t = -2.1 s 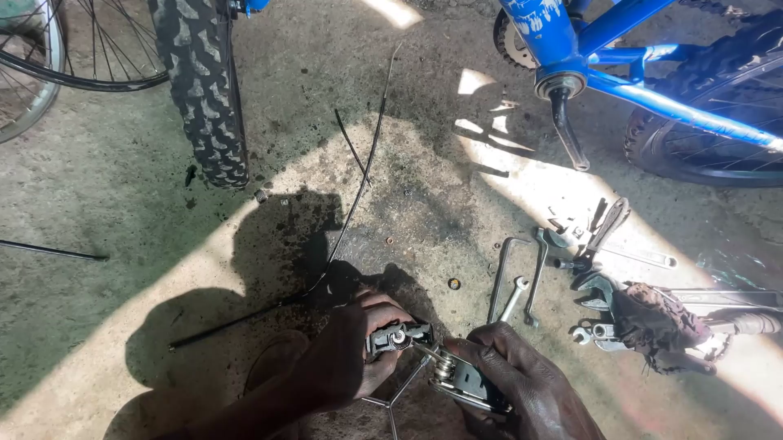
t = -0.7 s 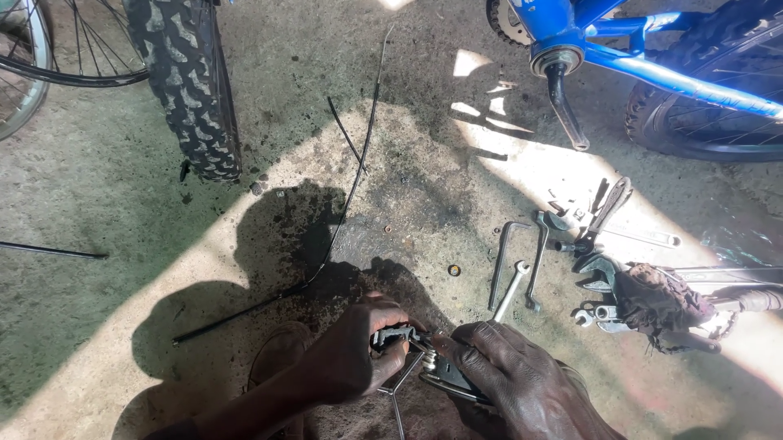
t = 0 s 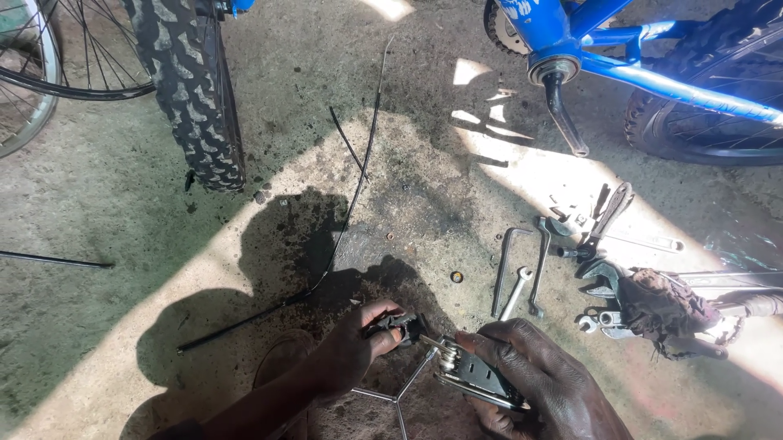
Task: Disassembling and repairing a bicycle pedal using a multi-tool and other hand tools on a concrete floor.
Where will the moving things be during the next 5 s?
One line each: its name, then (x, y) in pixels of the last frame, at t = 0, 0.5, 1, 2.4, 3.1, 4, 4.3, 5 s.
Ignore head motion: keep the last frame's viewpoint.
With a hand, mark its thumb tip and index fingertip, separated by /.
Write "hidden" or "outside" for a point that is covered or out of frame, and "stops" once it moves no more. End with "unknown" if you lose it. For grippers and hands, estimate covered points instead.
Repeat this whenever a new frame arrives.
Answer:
black bicycle pedal with orange reflector: (393, 326) (401, 335) (402, 332) (410, 346) (411, 348) (409, 342) (408, 344) (400, 354)
black folding multi-tool: (480, 375) (478, 381) (485, 378) (468, 391) (450, 391) (456, 376) (456, 375) (460, 364)
left hand: (393, 337)/(400, 314) (398, 349)/(413, 337) (409, 353)/(409, 325) (409, 369)/(410, 340) (407, 374)/(408, 342) (399, 365)/(389, 358) (402, 366)/(396, 350) (384, 372)/(408, 366)
right hand: (480, 403)/(458, 344) (474, 406)/(454, 348) (479, 404)/(464, 346) (473, 414)/(451, 366) (474, 400)/(444, 363) (466, 406)/(437, 358) (466, 404)/(449, 352) (470, 395)/(442, 330)

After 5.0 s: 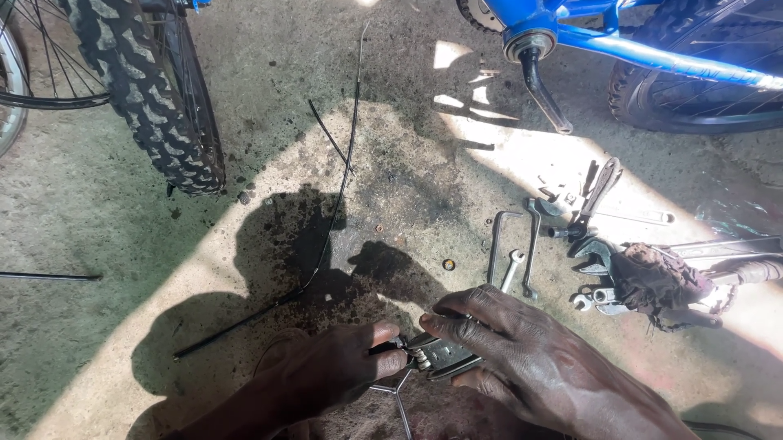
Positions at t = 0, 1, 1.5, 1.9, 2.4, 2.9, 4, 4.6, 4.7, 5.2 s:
black bicycle pedal with orange reflector: (391, 346) (393, 344) (393, 342) (391, 343) (391, 343) (400, 359) (438, 362) (442, 361) (441, 360) (430, 310)
black folding multi-tool: (445, 353) (449, 349) (449, 348) (449, 350) (448, 348) (446, 348) (453, 313) (452, 302) (447, 298) (396, 248)
left hand: (376, 365)/(399, 358) (401, 357)/(398, 343) (400, 364)/(398, 341) (400, 356)/(398, 349) (400, 355)/(399, 352) (401, 378)/(411, 366) (413, 379)/(423, 365) (423, 382)/(424, 366) (421, 383)/(423, 367) (408, 330)/(407, 320)
right hand: (457, 384)/(426, 321) (464, 355)/(446, 336) (457, 353)/(448, 337) (456, 351)/(449, 336) (453, 350)/(446, 334) (449, 339)/(437, 310) (443, 289)/(432, 274) (442, 278)/(430, 262) (437, 280)/(429, 256) (461, 324)/(448, 307)

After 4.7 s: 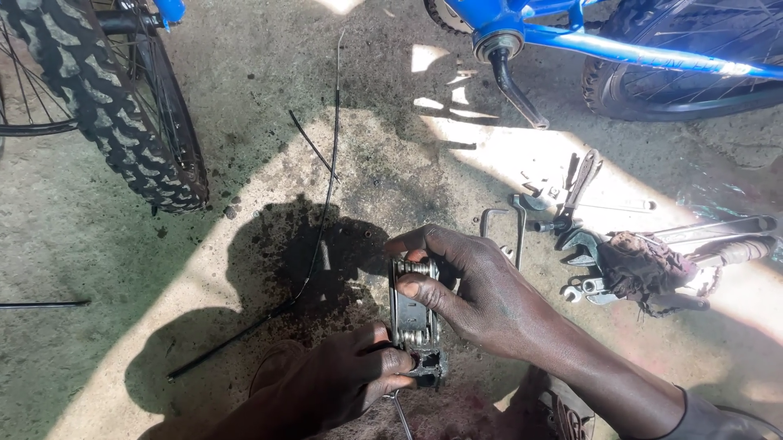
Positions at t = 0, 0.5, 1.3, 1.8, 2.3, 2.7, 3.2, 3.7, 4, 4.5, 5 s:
black bicycle pedal with orange reflector: (420, 364) (406, 315) (413, 300) (414, 307) (418, 312) (419, 316) (426, 325) stops
black folding multi-tool: (415, 303) (368, 256) (355, 243) (344, 253) (346, 257) (348, 258) (359, 268) stops
left hand: (401, 389)/(402, 372) (385, 336)/(382, 327) (390, 328)/(388, 313) (387, 336)/(393, 321) (385, 342)/(394, 327) (390, 347)/(397, 329) (397, 355)/(403, 338) (394, 360)/(400, 349) stops
right hand: (402, 286)/(397, 262) (439, 327)/(426, 311) (419, 328)/(407, 328) (423, 332)/(404, 333) (426, 326)/(414, 341) (434, 327)/(424, 340) (422, 327)/(404, 339) (424, 334)/(404, 311) (422, 350)/(403, 328) (420, 351)/(395, 324) (427, 321)/(397, 304)

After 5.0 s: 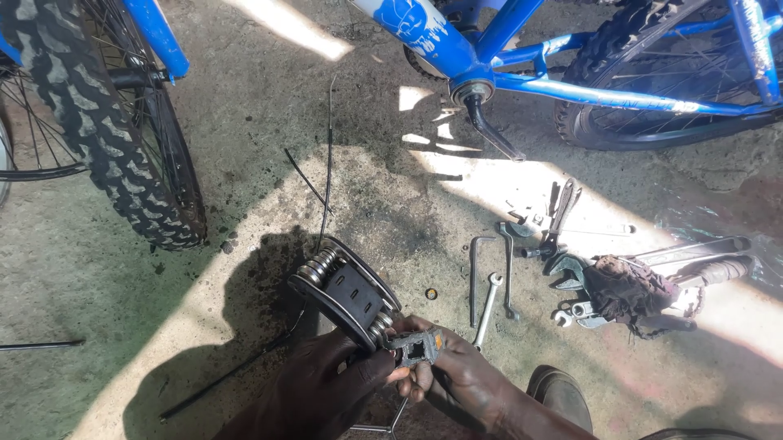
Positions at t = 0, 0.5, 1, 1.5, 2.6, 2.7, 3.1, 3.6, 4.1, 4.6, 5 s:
black bicycle pedal with orange reflector: (415, 350) (421, 354) (426, 347) (427, 346) (419, 344) (421, 344) (412, 344) (423, 346) (422, 348) (429, 377) (420, 391)
black folding multi-tool: (346, 292) (360, 298) (365, 291) (362, 290) (344, 285) (349, 282) (331, 282) (349, 283) (350, 287) (403, 301) (411, 312)
left hand: (384, 379)/(389, 368) (387, 375)/(380, 384) (386, 380)/(390, 371) (388, 382)/(380, 372) (394, 374)/(393, 358) (395, 374)/(394, 360) (370, 372)/(377, 343) (395, 376)/(398, 364) (389, 377)/(398, 368) (406, 400)/(403, 388) (412, 421)/(385, 363)
right hand: (420, 341)/(391, 325) (417, 360)/(400, 344) (423, 355)/(408, 312) (425, 356)/(414, 335) (423, 355)/(414, 360) (419, 346)/(399, 353) (412, 339)/(377, 333) (425, 337)/(391, 334) (422, 358)/(401, 323) (419, 324)/(403, 306) (424, 343)/(411, 310)

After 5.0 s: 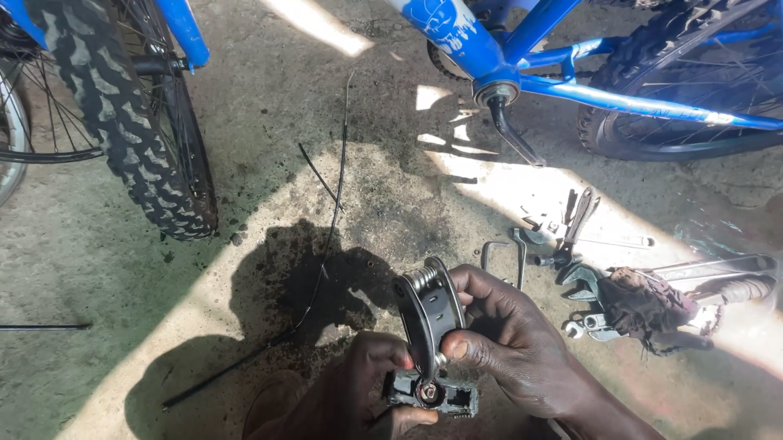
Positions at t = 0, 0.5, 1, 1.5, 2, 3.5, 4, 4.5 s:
black bicycle pedal with orange reflector: (432, 394) (419, 390) (404, 404) (395, 406) (394, 411) (383, 359) (438, 363) (440, 362)
black folding multi-tool: (429, 314) (425, 333) (403, 337) (399, 329) (396, 329) (284, 274) (311, 279) (319, 276)
left hand: (423, 424)/(398, 364) (407, 421)/(419, 352) (404, 402)/(427, 330) (397, 377)/(410, 361) (399, 373)/(409, 394) (337, 282)/(367, 293) (372, 297)/(402, 318) (380, 296)/(402, 306)
right hand: (442, 346)/(428, 311) (438, 371)/(431, 323) (418, 375)/(413, 330) (411, 366)/(411, 327) (408, 371)/(407, 323) (406, 388)/(380, 370) (449, 380)/(425, 331) (449, 369)/(425, 328)

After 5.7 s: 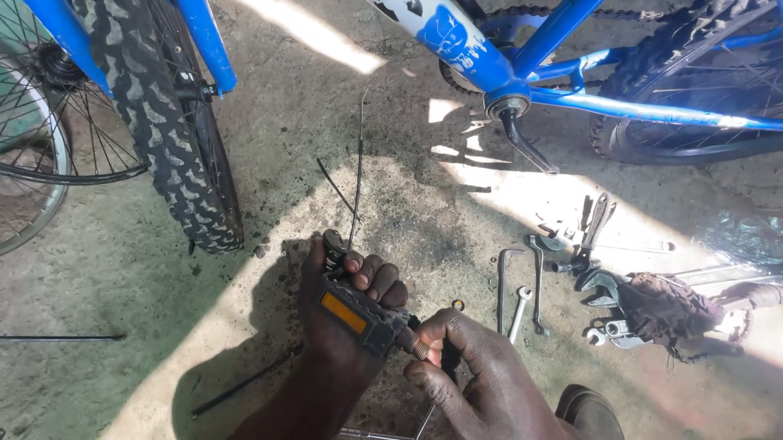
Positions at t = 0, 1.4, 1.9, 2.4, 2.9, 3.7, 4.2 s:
black bicycle pedal with orange reflector: (361, 318) (473, 320) (427, 341) (398, 354) stops
black folding multi-tool: (335, 254) (372, 303) (430, 380) stops
left hand: (311, 240)/(346, 274) (394, 316)/(394, 333) (375, 325)/(406, 292) (387, 360)/(386, 309) (386, 351)/(390, 309) (389, 338)/(403, 310) (385, 335)/(399, 306)
right hand: (419, 370)/(421, 355) (521, 338)/(502, 362) (481, 362)/(481, 389) (438, 397)/(459, 400) (450, 391)/(466, 405) stops

